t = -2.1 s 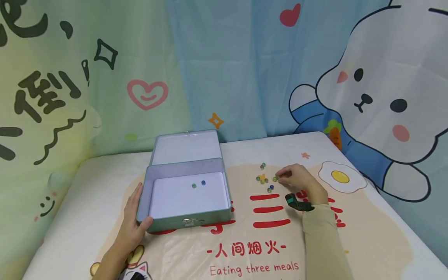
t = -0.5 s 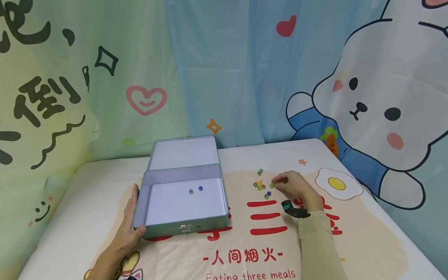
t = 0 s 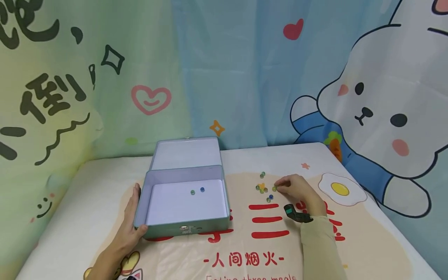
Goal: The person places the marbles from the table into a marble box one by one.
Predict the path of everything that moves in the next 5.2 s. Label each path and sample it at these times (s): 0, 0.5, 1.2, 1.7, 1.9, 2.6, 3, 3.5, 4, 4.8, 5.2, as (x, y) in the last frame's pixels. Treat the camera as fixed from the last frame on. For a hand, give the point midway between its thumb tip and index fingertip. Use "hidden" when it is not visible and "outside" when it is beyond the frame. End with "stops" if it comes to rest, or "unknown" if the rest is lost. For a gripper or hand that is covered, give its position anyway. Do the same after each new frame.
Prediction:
yellow-green glass marble: hidden hidden (278, 183) (278, 182) (278, 182) (275, 176) (270, 174) (262, 173) (257, 174) (251, 174) (247, 175)
right hand: (280, 186) (280, 185) (281, 183) (280, 182) (280, 182) (279, 175) (274, 173) (266, 173) (261, 173) (254, 173) (249, 174)

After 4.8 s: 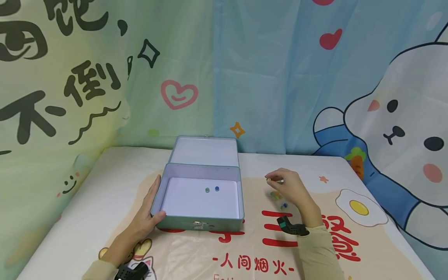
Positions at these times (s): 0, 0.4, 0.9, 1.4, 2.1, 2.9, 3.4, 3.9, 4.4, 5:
yellow-green glass marble: (267, 180) (263, 180) (253, 181) (245, 182) (234, 186) (228, 193) (223, 190) (216, 182) (209, 177) (209, 182)
right hand: (271, 180) (266, 180) (257, 180) (250, 182) (240, 187) (234, 193) (229, 190) (223, 181) (216, 177) (216, 182)

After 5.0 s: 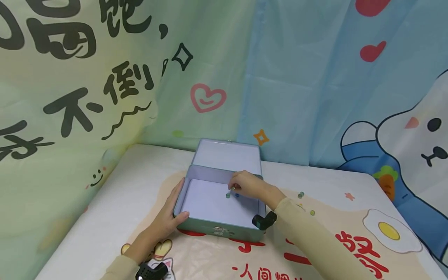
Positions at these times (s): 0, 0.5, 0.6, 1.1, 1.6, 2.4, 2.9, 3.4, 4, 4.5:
yellow-green glass marble: (232, 189) (230, 191) (230, 191) (232, 192) (240, 197) (257, 207) stops
right hand: (236, 188) (234, 190) (235, 190) (235, 191) (235, 191) (240, 185) (257, 183) (284, 180) (305, 180) (310, 188)

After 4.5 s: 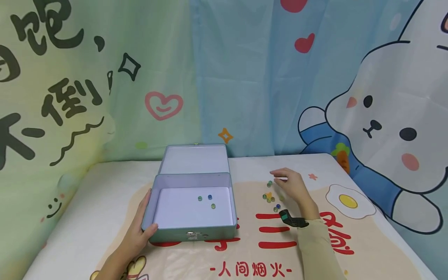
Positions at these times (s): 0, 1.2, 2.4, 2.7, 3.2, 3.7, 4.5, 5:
right hand: (277, 175) (274, 181) (275, 183) (275, 183) (275, 184) (275, 184) (277, 179) (278, 176)

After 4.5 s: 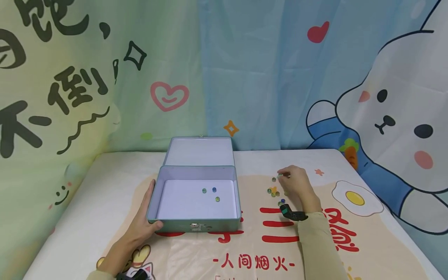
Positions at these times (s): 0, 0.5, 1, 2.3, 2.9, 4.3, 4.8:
green glass marble: (279, 175) (280, 172) (279, 169) (265, 165) (257, 166) (232, 177) (228, 180)
right hand: (282, 174) (283, 171) (282, 168) (268, 165) (260, 165) (236, 177) (232, 180)

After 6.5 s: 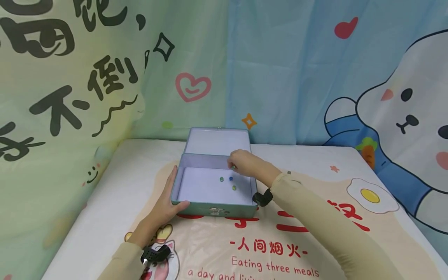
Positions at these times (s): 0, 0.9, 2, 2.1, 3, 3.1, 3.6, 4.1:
green glass marble: (232, 167) (224, 170) (222, 175) (222, 174) (225, 180) stops
right hand: (237, 169) (230, 173) (228, 175) (228, 175) (229, 171) (230, 170) (237, 167) (259, 162)

